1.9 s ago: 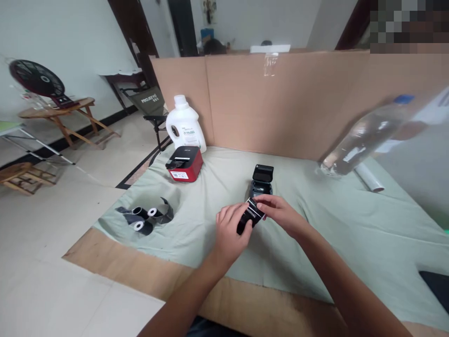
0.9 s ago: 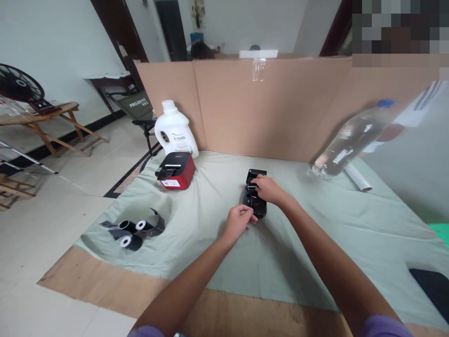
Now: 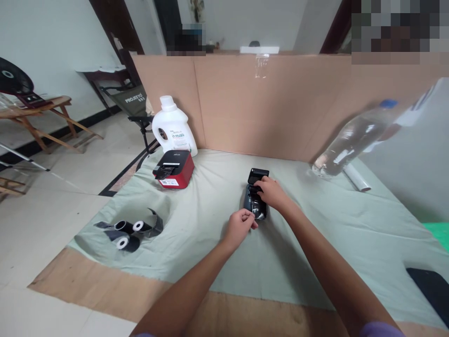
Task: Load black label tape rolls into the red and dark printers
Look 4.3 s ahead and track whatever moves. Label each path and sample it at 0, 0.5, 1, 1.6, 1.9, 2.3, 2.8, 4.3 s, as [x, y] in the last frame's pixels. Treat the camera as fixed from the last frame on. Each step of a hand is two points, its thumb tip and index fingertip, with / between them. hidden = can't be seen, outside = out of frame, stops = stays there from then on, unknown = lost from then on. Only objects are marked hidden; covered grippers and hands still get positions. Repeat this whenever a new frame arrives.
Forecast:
dark portable label printer: [256, 199] [256, 199] [256, 202] [256, 202] [257, 202] [257, 203] [256, 202] [352, 202]
left hand: [255, 215]/[254, 221] [254, 215]/[254, 221] [250, 221]/[249, 225] [249, 223]/[247, 227] [246, 198]/[244, 198] [252, 193]/[249, 183] [253, 194]/[247, 184] [340, 193]/[326, 179]
right hand: [261, 192]/[255, 187] [260, 192]/[261, 191] [264, 187]/[263, 184] [259, 195]/[261, 188] [259, 194]/[261, 186] [263, 195]/[264, 183] [264, 195]/[264, 185] [339, 214]/[355, 195]

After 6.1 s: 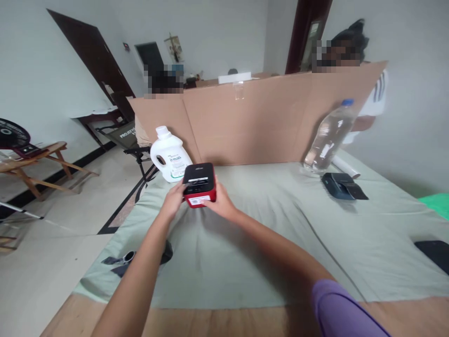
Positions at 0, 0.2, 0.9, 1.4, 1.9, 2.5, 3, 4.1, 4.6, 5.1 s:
red and black label printer: [199, 184] [243, 189] [262, 204] [262, 206] [263, 205] [262, 203] stops
black label tape roll: hidden hidden hidden [261, 200] [263, 194] [179, 198] [151, 214] [154, 219] stops
black label tape roll: [140, 276] [140, 276] [140, 276] [140, 276] [140, 276] [140, 276] [140, 276] [132, 277] [239, 247] [261, 208]
left hand: [186, 185]/[187, 179] [228, 191]/[229, 179] [247, 205]/[245, 193] [246, 204]/[246, 193] [262, 202]/[265, 201] [189, 198]/[184, 198] [154, 215]/[154, 210] [145, 270]/[137, 273] [233, 251]/[234, 242] [258, 242]/[260, 252]
right hand: [199, 202]/[210, 176] [244, 210]/[253, 182] [264, 224]/[275, 196] [265, 223]/[275, 196] [266, 223]/[275, 196] [266, 222]/[272, 196] [265, 222]/[272, 195] [266, 223]/[279, 195] [238, 255]/[233, 244] [261, 207]/[260, 208]

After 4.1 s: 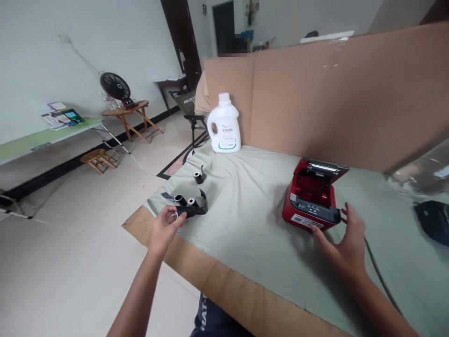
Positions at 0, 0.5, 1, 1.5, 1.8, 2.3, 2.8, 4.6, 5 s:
red and black label printer: [311, 200] [311, 200] [311, 200] [311, 200] [311, 200] [312, 200] [313, 201] [226, 157] [226, 157]
black label tape roll: [180, 213] [277, 233] [316, 206] [311, 192] [314, 192] hidden hidden hidden hidden
left hand: [189, 212]/[183, 211] [268, 233]/[270, 226] [302, 239]/[297, 248] [322, 220]/[328, 233] [324, 212]/[331, 228] [329, 223]/[333, 236] [297, 191]/[286, 196] [207, 150]/[210, 151] [197, 180]/[202, 173]
right hand: [311, 224]/[345, 202] [274, 239]/[271, 227] [318, 205]/[313, 206] [309, 192]/[306, 193] [314, 190]/[311, 195] [339, 190]/[335, 192] [333, 203]/[332, 188] [235, 168]/[242, 155] [335, 216]/[337, 207]

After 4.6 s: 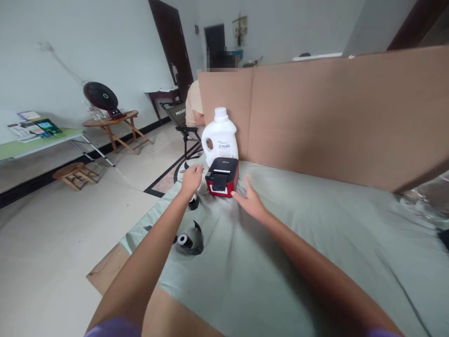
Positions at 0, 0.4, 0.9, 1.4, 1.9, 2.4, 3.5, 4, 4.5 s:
dark portable label printer: [445, 239] [445, 239] hidden hidden hidden hidden outside [369, 248] [317, 237]
black label tape roll: [193, 201] [193, 200] [156, 250] [139, 275] [194, 237] [197, 242] stops
black label tape roll: [185, 242] [185, 242] [185, 242] [154, 255] [179, 264] [162, 262] [174, 258] stops
left hand: [201, 170]/[204, 171] [189, 207]/[195, 198] [162, 254]/[161, 238] [151, 274]/[147, 254] [201, 242]/[194, 233] [170, 263]/[171, 252] [346, 321]/[351, 291] outside/[354, 311] [344, 334]/[345, 324]
right hand: [234, 193]/[242, 176] [362, 257]/[358, 241] [364, 267]/[358, 248] [363, 265]/[359, 248] [363, 267]/[357, 250] [363, 267]/[358, 249] outside [359, 236]/[369, 223] [311, 228]/[333, 211]

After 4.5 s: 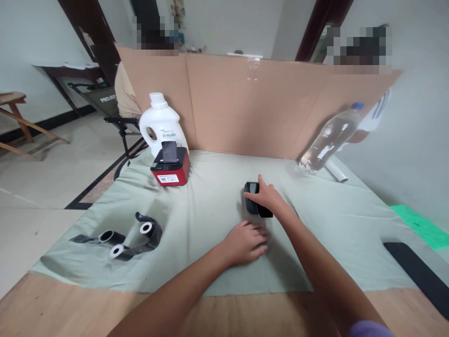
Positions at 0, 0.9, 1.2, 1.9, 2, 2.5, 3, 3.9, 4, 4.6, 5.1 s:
black label tape roll: hidden hidden hidden [257, 191] [257, 191] [260, 189] [187, 206] [174, 216] stops
black label tape roll: [121, 253] [121, 253] [121, 253] [121, 253] [121, 253] [121, 253] [121, 253] [120, 252] [120, 252] [243, 194] [257, 186]
left hand: [266, 249]/[268, 244] [238, 203]/[245, 194] [239, 200]/[246, 192] [247, 188]/[248, 176] [248, 186]/[249, 175] [258, 192]/[258, 189] [189, 206]/[190, 196] [123, 256]/[118, 245] [123, 255]/[116, 245] [247, 192]/[239, 181] [263, 214]/[248, 200]
right hand: [248, 191]/[262, 177] [271, 201]/[263, 194] [267, 203]/[262, 194] [251, 213]/[264, 192] [251, 213]/[264, 192] [253, 212]/[265, 192] [253, 211]/[265, 193] [253, 211]/[264, 194] [253, 211]/[264, 194] [259, 195]/[250, 185] [260, 186]/[252, 181]

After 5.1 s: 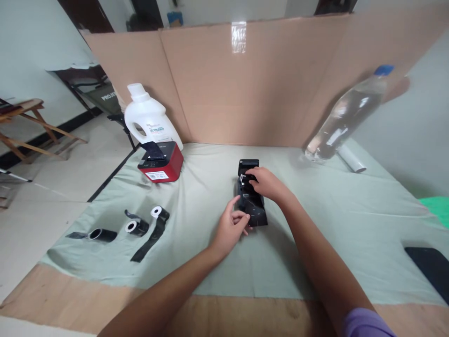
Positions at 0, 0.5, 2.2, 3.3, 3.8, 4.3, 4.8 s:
dark portable label printer: [249, 189] [249, 189] [261, 191] [334, 179] stops
red and black label printer: [161, 162] [161, 162] [161, 162] [161, 162] [161, 162] [169, 161] [252, 181]
left hand: [251, 213]/[238, 196] [251, 212]/[245, 201] [256, 179]/[252, 175] [329, 169]/[315, 164] [139, 153]/[139, 153] [154, 162]/[158, 158] [235, 181]/[240, 173]
right hand: [252, 180]/[244, 175] [252, 183]/[249, 181] [269, 209]/[269, 183] [347, 195]/[347, 176] [215, 183]/[212, 174] [170, 176]/[177, 153] [254, 202]/[265, 178]

